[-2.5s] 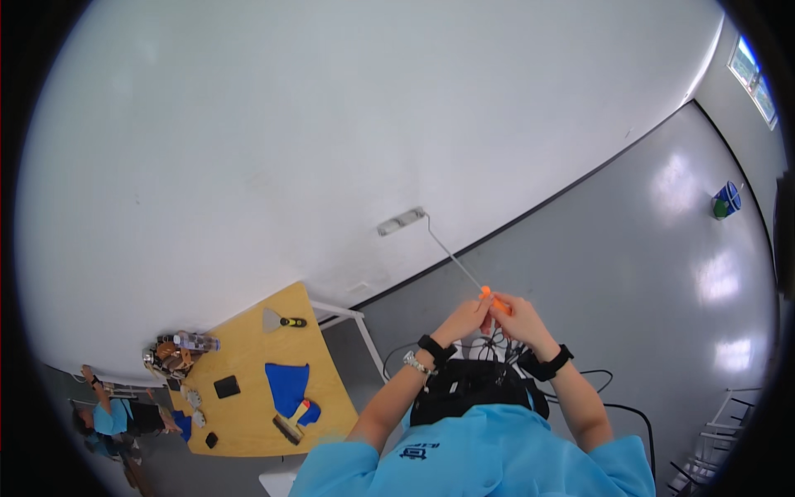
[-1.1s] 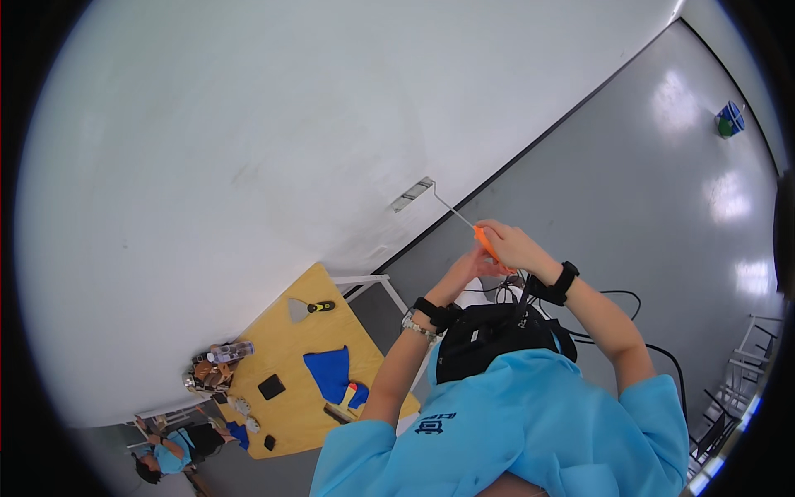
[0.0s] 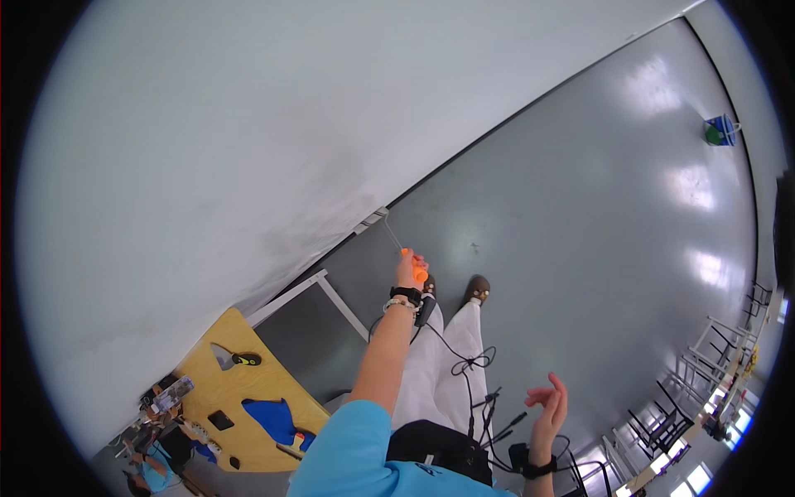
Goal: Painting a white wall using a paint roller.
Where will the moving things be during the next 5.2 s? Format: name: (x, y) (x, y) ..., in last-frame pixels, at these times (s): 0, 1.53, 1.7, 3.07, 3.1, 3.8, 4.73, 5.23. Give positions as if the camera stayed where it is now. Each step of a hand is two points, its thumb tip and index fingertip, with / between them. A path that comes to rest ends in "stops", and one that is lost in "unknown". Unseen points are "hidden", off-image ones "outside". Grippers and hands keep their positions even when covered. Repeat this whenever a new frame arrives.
paint roller with orange handle: (395, 239) (345, 357) (333, 423) hidden hidden hidden hidden hidden
left hand: (408, 243)/(411, 250) (370, 385)/(379, 382) (366, 445)/(378, 439) outside outside (408, 484)/(415, 467) (232, 457)/(232, 438) (247, 472)/(259, 458)
right hand: (558, 388)/(550, 373) (581, 389)/(575, 385) (585, 409)/(580, 406) outside outside (603, 425)/(648, 373) unknown

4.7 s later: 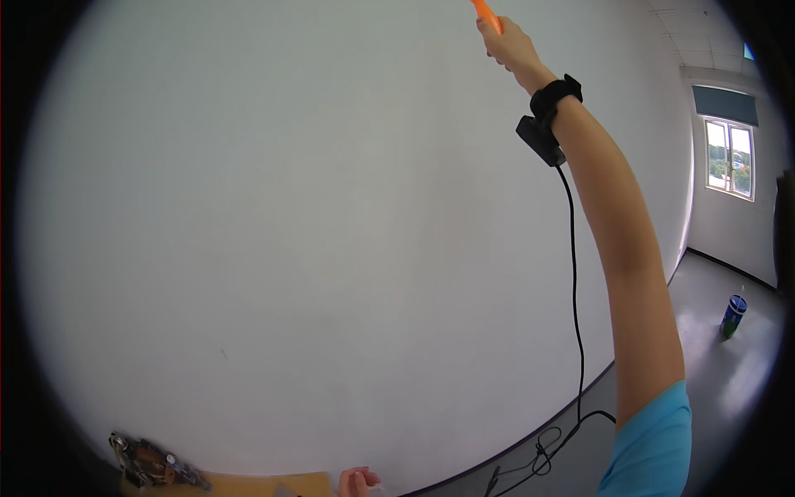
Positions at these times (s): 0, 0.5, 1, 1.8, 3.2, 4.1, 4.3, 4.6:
paint roller with orange handle: (482, 9) (464, 246) (482, 378) (480, 330) (509, 432) (508, 435) stops
left hand: (359, 471)/(365, 465) (374, 471)/(383, 471) unknown
right hand: (480, 22)/(487, 33) (475, 341)/(478, 335) (518, 454)/(523, 451) (511, 424)/(515, 423) (558, 470)/(552, 461) (552, 475)/(547, 464) (543, 474)/(539, 465) (547, 466)/(542, 458)

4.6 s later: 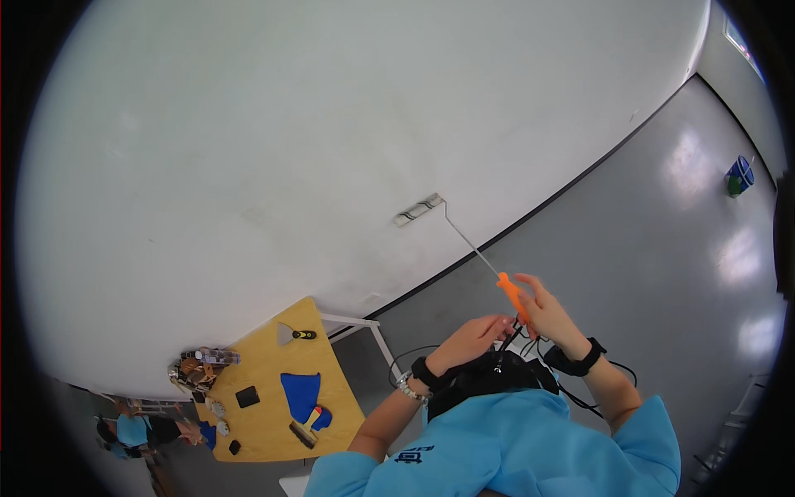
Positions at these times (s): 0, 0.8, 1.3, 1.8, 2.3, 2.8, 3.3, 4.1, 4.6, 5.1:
paint roller with orange handle: (471, 246) (462, 262) (454, 277) (449, 269) (454, 269) (452, 255) (460, 247) (436, 258) (417, 234) (405, 177)
left hand: (501, 314)/(506, 323) (490, 284)/(502, 290) (468, 287)/(473, 292) (457, 270)/(456, 275) (463, 271)/(461, 273) (459, 266)/(460, 270) (468, 277)/(470, 276) (481, 363)/(481, 353) (489, 355)/(479, 351) (475, 318)/(467, 312)
right hand: (519, 291)/(516, 275) (494, 282)/(493, 277) (517, 301)/(519, 288) (533, 326)/(535, 317) (535, 337)/(536, 328) (553, 331)/(551, 325) (564, 310)/(561, 308) (549, 313)/(547, 309) (526, 289)/(522, 291) (522, 287)/(506, 271)

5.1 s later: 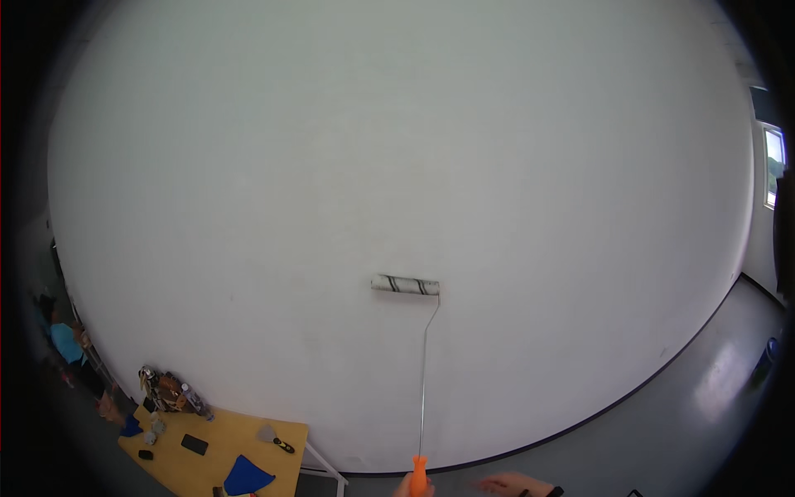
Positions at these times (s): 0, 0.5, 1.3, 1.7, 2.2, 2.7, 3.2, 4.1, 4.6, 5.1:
paint roller with orange handle: (424, 376) (454, 313) (420, 47) (436, 10) (482, 223) (503, 391) (499, 339) (458, 108) (497, 304) (506, 400)
left hand: (431, 484)/(427, 479) (484, 424)/(483, 413) (353, 465)/(363, 459) (333, 461)/(343, 457) (362, 454)/(370, 454) (392, 455)/(402, 455) (402, 463)/(412, 463) (355, 459)/(360, 459) (380, 460)/(385, 462) (404, 461)/(412, 462)
right hand: (487, 486)/(478, 471) (475, 453)/(484, 418) (444, 106)/(452, 88) (439, 14)/(440, 17) (489, 328)/(488, 333) (511, 467)/(513, 473) (518, 429)/(520, 433) (454, 119)/(464, 140) (509, 402)/(513, 409) (526, 477)/(532, 481)

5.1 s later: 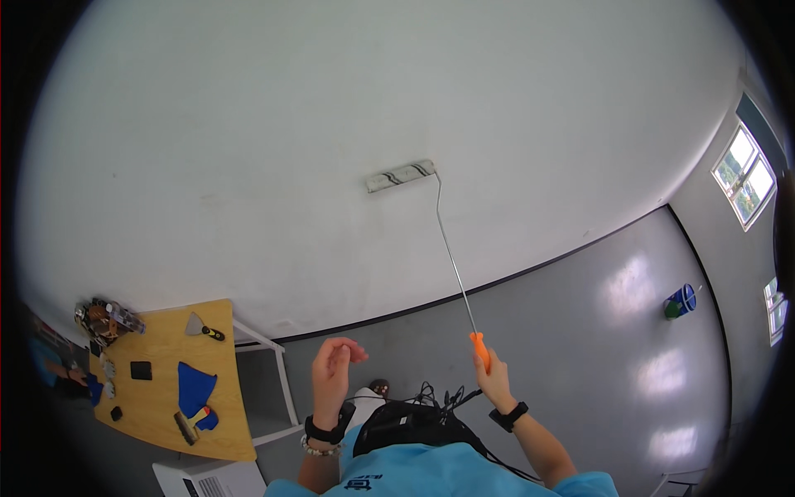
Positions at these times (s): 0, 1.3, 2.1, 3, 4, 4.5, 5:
paint roller with orange handle: (450, 255) (435, 297) (436, 292) (460, 263) (453, 259) (433, 288) (413, 303)
left hand: (345, 343)/(354, 342) (303, 335)/(313, 336) (322, 323)/(334, 325) (336, 328)/(349, 329) (328, 333)/(339, 333) (371, 334)/(382, 339) (438, 351)/(440, 359)
right hand: (475, 352)/(480, 356) (471, 341)/(465, 351) (474, 337)/(466, 347) (510, 360)/(495, 365) (504, 369)/(494, 366) (473, 365)/(464, 364) (444, 348)/(442, 340)

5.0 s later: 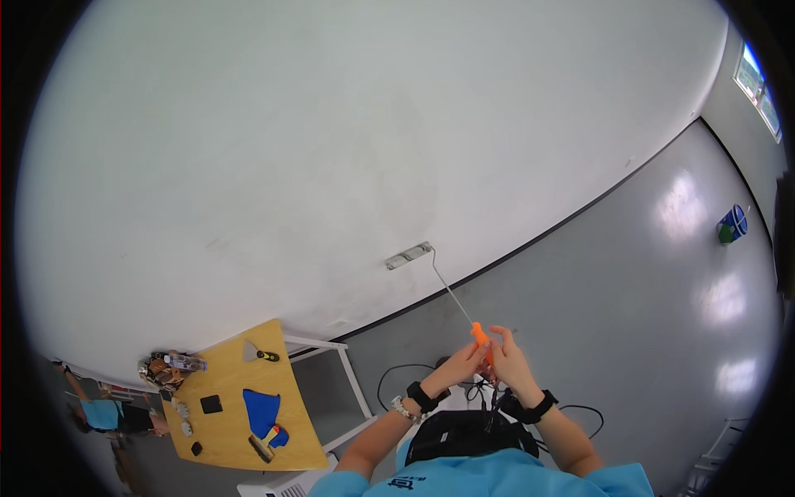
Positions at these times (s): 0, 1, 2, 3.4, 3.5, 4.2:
paint roller with orange handle: (452, 294) (444, 302) (446, 296) (459, 297) (455, 295) (400, 213)
left hand: (486, 343)/(491, 348) (456, 315)/(457, 320) (453, 304)/(454, 308) (502, 354)/(497, 345) (501, 357)/(494, 346) (480, 331)/(469, 316)
right hand: (492, 339)/(490, 328) (530, 389)/(538, 378) (506, 425)/(503, 424) (568, 336)/(560, 335) (571, 335)/(563, 334) (559, 339)/(548, 330)

